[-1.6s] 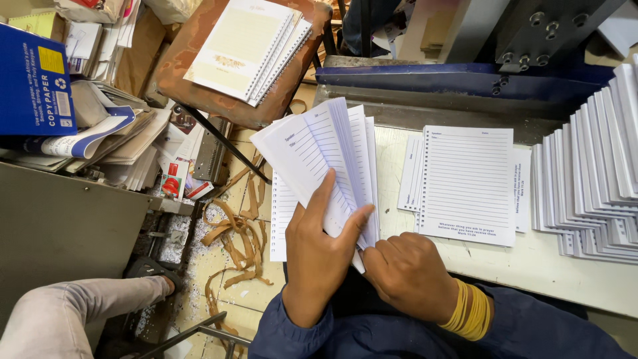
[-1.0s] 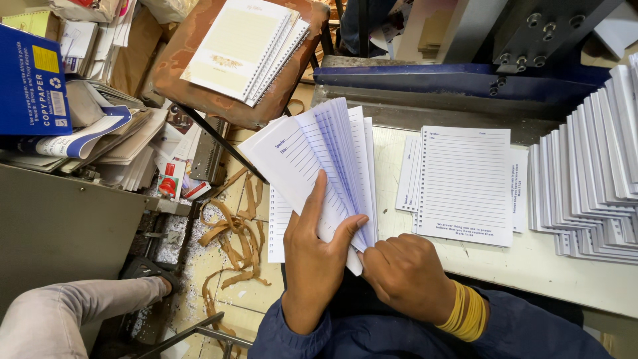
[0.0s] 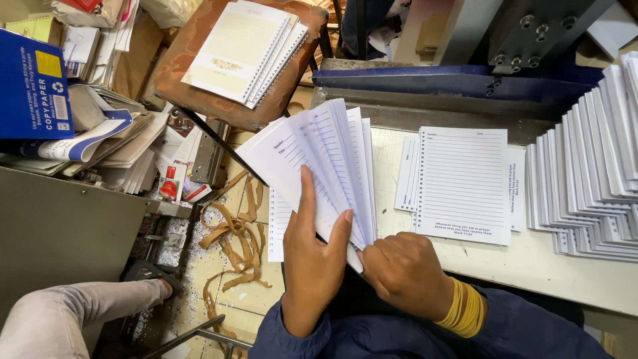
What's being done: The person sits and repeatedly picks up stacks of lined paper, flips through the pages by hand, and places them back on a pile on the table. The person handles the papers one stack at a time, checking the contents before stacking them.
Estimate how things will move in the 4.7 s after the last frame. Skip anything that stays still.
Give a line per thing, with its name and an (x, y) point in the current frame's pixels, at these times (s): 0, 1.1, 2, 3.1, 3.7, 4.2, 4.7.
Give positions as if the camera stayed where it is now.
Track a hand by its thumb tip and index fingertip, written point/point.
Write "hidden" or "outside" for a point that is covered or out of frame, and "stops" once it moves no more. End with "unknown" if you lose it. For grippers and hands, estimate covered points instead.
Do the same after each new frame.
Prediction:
batch of lined punched paper: (311, 175) (308, 174) (303, 178) (538, 259) (599, 286) (575, 279) (578, 285)
left hand: (346, 214)/(302, 169) (360, 217)/(312, 170) (351, 214)/(309, 170) (439, 276)/(433, 286) (522, 278)/(511, 245) (491, 278)/(498, 272) (491, 282)/(500, 274)
right hand: (360, 253)/(382, 270) (361, 252)/(384, 272) (359, 257)/(384, 268) (539, 274)/(521, 242) (581, 290)/(576, 266) (550, 281)/(540, 291) (549, 282)/(542, 268)

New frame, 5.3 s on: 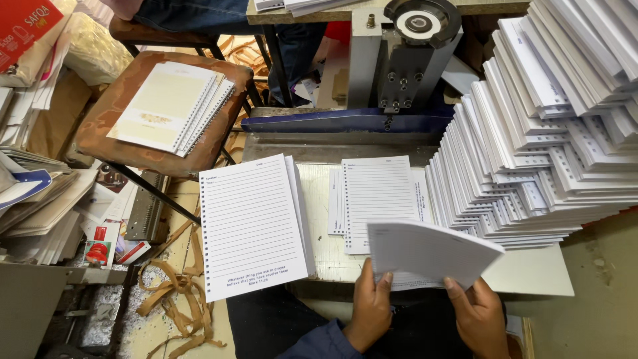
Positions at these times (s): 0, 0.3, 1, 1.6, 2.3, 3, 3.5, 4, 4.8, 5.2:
batch of lined punched paper: (429, 255) (379, 209) (381, 191) (383, 197) stops
batch of lined punched paper: (251, 225) (251, 225) (251, 225) (251, 225) (251, 225) (251, 225) (250, 210) (250, 211) (252, 211) (243, 205)
left hand: (390, 271)/(392, 253) (376, 254)/(362, 227) (354, 220)/(349, 224) (359, 226)/(351, 232) (261, 297)/(280, 289) (265, 243)/(273, 249) (272, 229)/(255, 241) (281, 235)/(256, 238) (281, 235)/(255, 241) (256, 242)/(269, 235)
right hand: (450, 281)/(447, 268) (409, 261)/(418, 236) (430, 187)/(434, 169) (423, 196)/(436, 181) (304, 276)/(334, 285) (289, 267)/(315, 280) (285, 274)/(308, 287) stops

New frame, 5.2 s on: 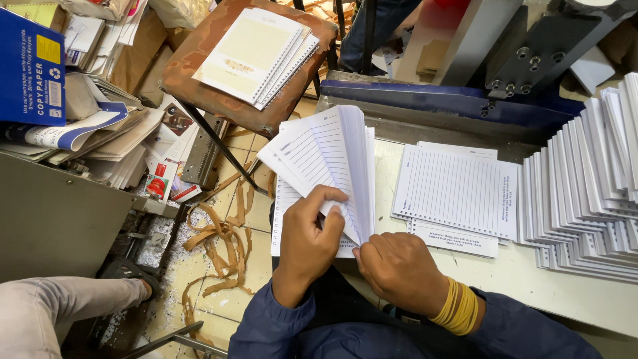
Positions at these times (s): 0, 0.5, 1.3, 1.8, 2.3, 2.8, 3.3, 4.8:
left hand: (334, 210)/(346, 205) (359, 206)/(341, 208) (363, 212)/(329, 169) (361, 211)/(329, 166) (363, 210)/(329, 166) (361, 210)/(327, 164) (359, 209)/(325, 163) (335, 210)/(310, 163)

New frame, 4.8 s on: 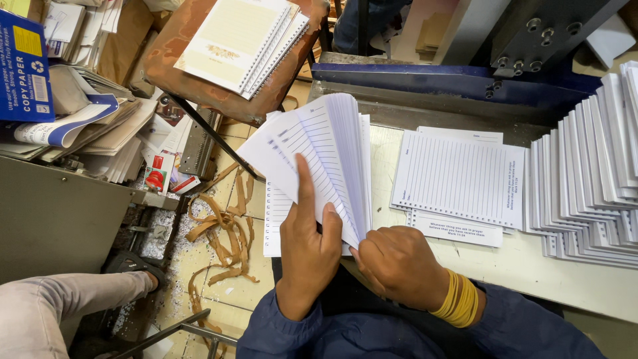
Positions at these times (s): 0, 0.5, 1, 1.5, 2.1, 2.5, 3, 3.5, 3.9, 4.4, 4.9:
left hand: (326, 208)/(297, 159) (354, 210)/(318, 165) (350, 209)/(314, 163) (358, 217)/(318, 168) (352, 215)/(315, 169) (343, 209)/(294, 159) (357, 216)/(314, 167) (348, 212)/(310, 169) (355, 212)/(319, 170) (351, 212)/(321, 172) (331, 212)/(287, 169)

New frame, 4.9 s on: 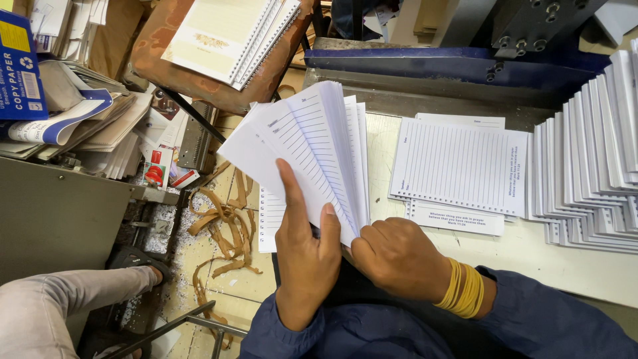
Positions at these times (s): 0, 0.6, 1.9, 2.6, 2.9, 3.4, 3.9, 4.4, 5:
batch of lined punched paper: (299, 155) (295, 155) (293, 155) (295, 155) (281, 163) (308, 163) (519, 268) (496, 260) (494, 262)
left hand: (326, 207)/(279, 164) (353, 211)/(310, 165) (353, 213)/(314, 170) (351, 209)/(315, 168) (337, 210)/(281, 164) (299, 215)/(254, 169) (449, 263)/(466, 254) (437, 256)/(445, 244) (417, 256)/(435, 250)
right hand: (347, 245)/(376, 260) (351, 244)/(375, 260) (358, 242)/(375, 263) (350, 244)/(378, 260) (363, 244)/(378, 244) (343, 176)/(327, 155) (518, 271)/(494, 252) (503, 276)/(508, 295) (495, 272)/(485, 266)

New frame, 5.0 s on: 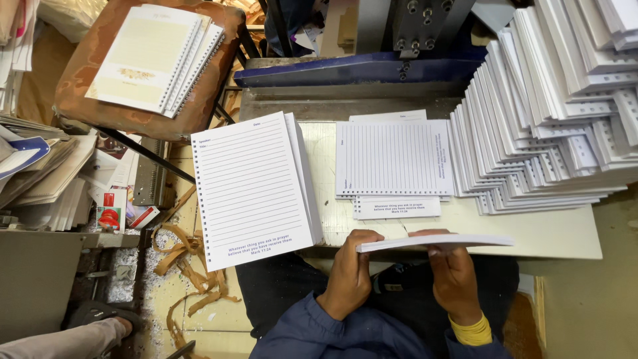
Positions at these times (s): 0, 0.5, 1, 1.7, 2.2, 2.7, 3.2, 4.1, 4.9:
batch of lined punched paper: (435, 241) (413, 171) (397, 153) (395, 159) stops
batch of lined punched paper: (250, 189) (250, 189) (250, 189) (250, 189) (250, 189) (250, 189) (231, 179) (231, 179) (218, 175)
left hand: (363, 249)/(376, 239) (370, 216)/(355, 185) (367, 189)/(354, 163) (364, 193)/(347, 176) (265, 223)/(279, 213) (249, 198)/(267, 198) (275, 203)/(246, 183) (280, 206)/(245, 188) (281, 212)/(260, 207)
right hand: (436, 250)/(428, 247) (444, 216)/(462, 187) (440, 190)/(446, 163) (438, 196)/(448, 176) (326, 242)/(350, 253) (297, 243)/(316, 251) (308, 247)/(316, 264) (293, 256)/(317, 261) (306, 246)/(321, 261)

